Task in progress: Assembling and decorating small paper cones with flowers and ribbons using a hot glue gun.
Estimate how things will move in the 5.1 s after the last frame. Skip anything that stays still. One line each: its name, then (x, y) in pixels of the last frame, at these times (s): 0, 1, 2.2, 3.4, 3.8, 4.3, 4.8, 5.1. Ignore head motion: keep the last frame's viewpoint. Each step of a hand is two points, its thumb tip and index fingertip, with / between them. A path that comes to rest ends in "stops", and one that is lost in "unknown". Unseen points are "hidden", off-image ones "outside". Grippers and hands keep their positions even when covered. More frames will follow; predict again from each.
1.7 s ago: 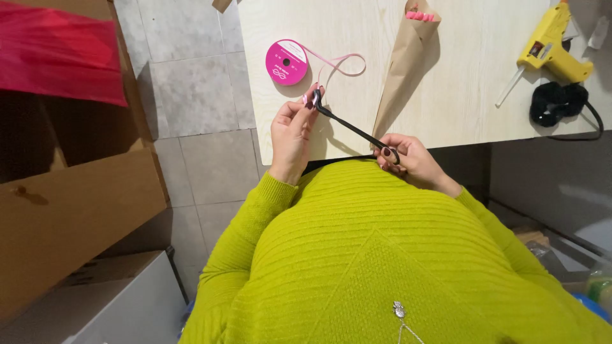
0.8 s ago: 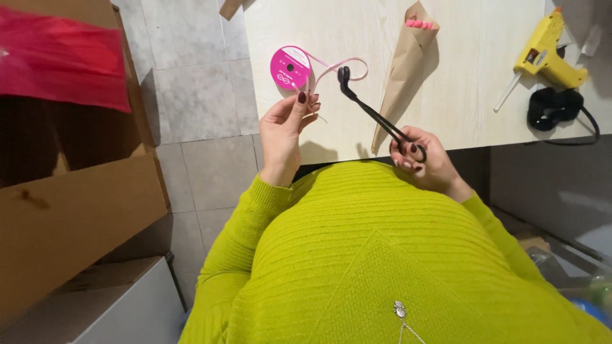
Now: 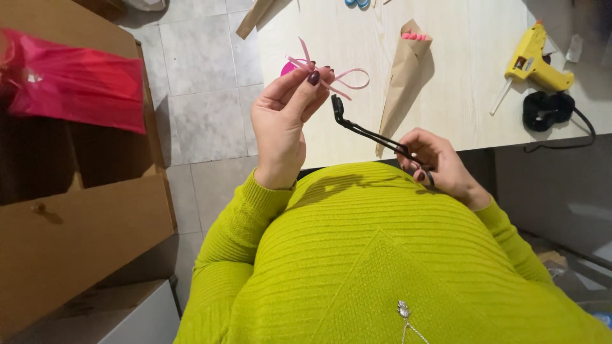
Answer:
black wick trimmer scissors: (379, 139) (387, 129) (459, 80) (437, 75) stops
pink ribbon bow: (312, 70) (318, 87) (327, 80) (412, 97) (438, 83) (535, 59) stops
kraft paper cone with pink flower: (403, 76) (403, 76) (403, 76) (403, 76) (403, 76) (402, 68) (424, 50) (467, 61)
yellow hot glue gun: (533, 61) (533, 61) (533, 61) (533, 61) (533, 61) (529, 58) outside (602, 96)
left hand: (310, 80)/(313, 67) (318, 82)/(321, 70) (311, 87)/(315, 78) (341, 121)/(345, 113) (341, 108)/(345, 103) (404, 85)/(380, 66) (433, 69)/(412, 28) (464, 89)/(462, 26)
right hand: (412, 175)/(400, 151) (415, 164)/(414, 145) (461, 111)/(468, 110) (413, 118)/(437, 97) (528, 98)/(544, 87) (526, 83)/(536, 58) outside (560, 129)/(549, 101)

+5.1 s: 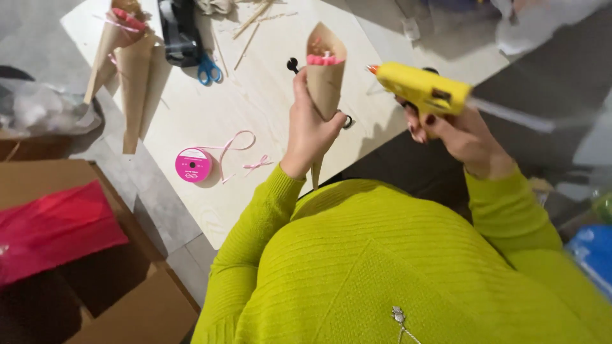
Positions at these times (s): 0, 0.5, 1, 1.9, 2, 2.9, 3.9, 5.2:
pink ribbon bow: (258, 165) (258, 165) (258, 165) (258, 165) (258, 165) hidden (159, 227) (175, 186)
kraft paper cone with pink flower: (324, 94) (352, 91) (355, 91) (358, 90) (357, 88) (312, 102) (137, 187) (181, 140)
yellow hot glue gun: (426, 91) (404, 97) (401, 97) (408, 114) (419, 113) (401, 60) (343, 71) (343, 71)
left hand: (341, 112)/(307, 65) (351, 115)/(336, 65) (352, 116)/(337, 66) (360, 114)/(340, 65) (361, 115)/(339, 65) (326, 119)/(302, 73) (174, 177)/(133, 165) (211, 145)/(185, 123)
right hand: (426, 119)/(407, 95) (412, 121)/(398, 109) (406, 121)/(404, 114) (408, 136)/(414, 112) (418, 137)/(424, 111) (418, 77)/(428, 42) (248, 167)/(252, 159) (271, 159)/(277, 153)

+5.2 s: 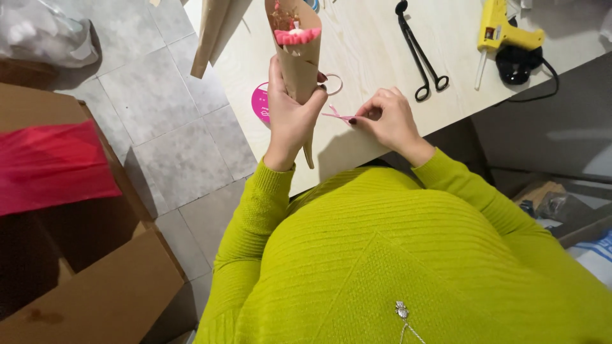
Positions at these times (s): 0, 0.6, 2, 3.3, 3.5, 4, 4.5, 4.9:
pink ribbon bow: (340, 117) (344, 119) (369, 94) (392, 91) (352, 87) (350, 78) stops
kraft paper cone with pink flower: (300, 75) (306, 74) (327, 86) (335, 87) stops
left hand: (320, 89)/(301, 57) (326, 90)/(307, 56) (349, 102)/(326, 57) (347, 103)/(327, 54) (351, 105)/(332, 57) stops
right hand: (353, 121)/(361, 116) (359, 121)/(363, 115) (390, 93)/(402, 79) (403, 100)/(414, 89) (373, 94)/(387, 80) (371, 88)/(378, 85) (373, 79)/(370, 78) (372, 87)/(402, 54)

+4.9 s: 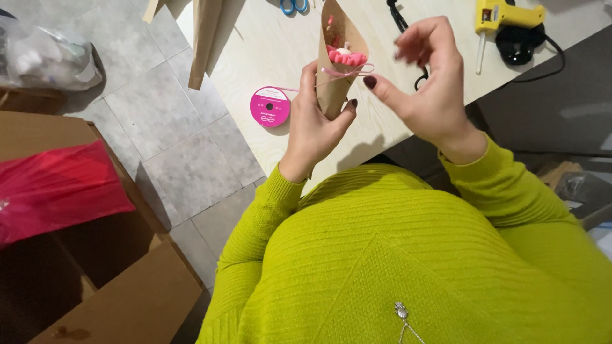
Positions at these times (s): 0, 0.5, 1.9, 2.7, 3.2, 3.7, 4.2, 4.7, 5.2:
pink ribbon bow: (346, 74) (352, 74) (354, 77) (351, 74) (350, 78) (346, 74) (346, 76) (196, 98) (197, 76)
kraft paper cone with pink flower: (334, 88) (335, 89) (338, 91) (341, 92) (339, 94) (338, 92) (337, 95) (211, 112) (206, 93)
pink ribbon spool: (270, 106) (270, 106) (270, 106) (270, 106) (270, 106) (270, 106) (270, 106) (270, 106) (253, 139)
left hand: (353, 103)/(327, 58) (357, 104)/(328, 58) (359, 107)/(332, 61) (361, 109)/(342, 71) (361, 107)/(338, 74) (358, 106)/(336, 77) (358, 110)/(337, 78) (242, 115)/(204, 85) (226, 104)/(191, 78)
right hand: (367, 84)/(395, 48) (342, 83)/(391, 4) (360, 102)/(356, 89) (352, 88)/(375, 25) (347, 95)/(377, 19) (464, 68)/(444, 69) (366, 146)/(368, 101) (300, 119)/(296, 80) (275, 156)/(244, 128)

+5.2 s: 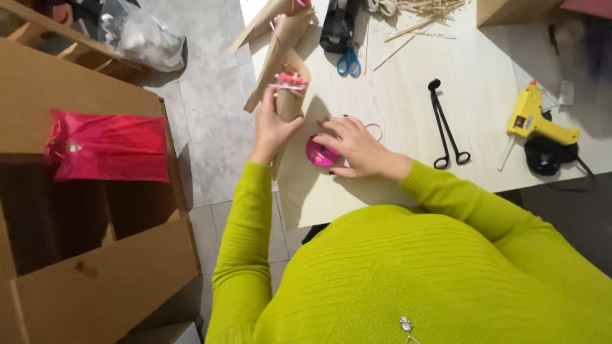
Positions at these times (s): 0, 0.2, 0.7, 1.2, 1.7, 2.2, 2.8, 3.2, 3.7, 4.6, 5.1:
pink ribbon bow: (288, 88) (288, 80) (285, 77) (338, 35) (365, 34) (378, 70) (312, 50) (334, 61) (332, 65) (325, 59) (323, 66)
kraft paper cone with pink flower: (289, 103) (288, 95) (281, 92) (339, 50) (366, 48) (376, 77) (305, 61) (323, 73) (322, 77) (318, 74) (324, 77)
pink ribbon spool: (322, 150) (312, 153) (342, 124) stops
left hand: (302, 116)/(282, 88) (300, 109)/(283, 85) (293, 107)/(271, 85) (359, 53)/(328, 23) (401, 54)/(397, 37) (410, 77)/(404, 72) (319, 79)/(308, 57) (329, 86)/(316, 63) (322, 92)/(313, 63) (321, 92)/(308, 70) (335, 81)/(313, 51)
right hand: (331, 171)/(315, 139) (332, 168)/(320, 137) (329, 155)/(321, 131) (342, 107)/(345, 82) (367, 111)/(375, 99) (373, 114)/(381, 105) (371, 117)/(376, 105) (365, 122)/(366, 112) (366, 126)/(366, 119) (366, 128)/(365, 120) (382, 102)/(385, 94)

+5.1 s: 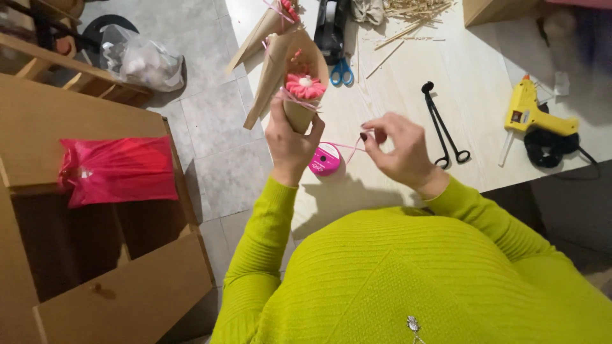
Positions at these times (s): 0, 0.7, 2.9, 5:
pink ribbon bow: (298, 101) (322, 116) (367, 40) (367, 40)
kraft paper cone with pink flower: (300, 113) (315, 127) (349, 65) (349, 65)
left hand: (314, 116)/(285, 89) (331, 114)/(300, 93) (359, 125)/(348, 107) (574, 34)/outside
right hand: (365, 136)/(367, 128) (326, 122)/(338, 70) outside outside

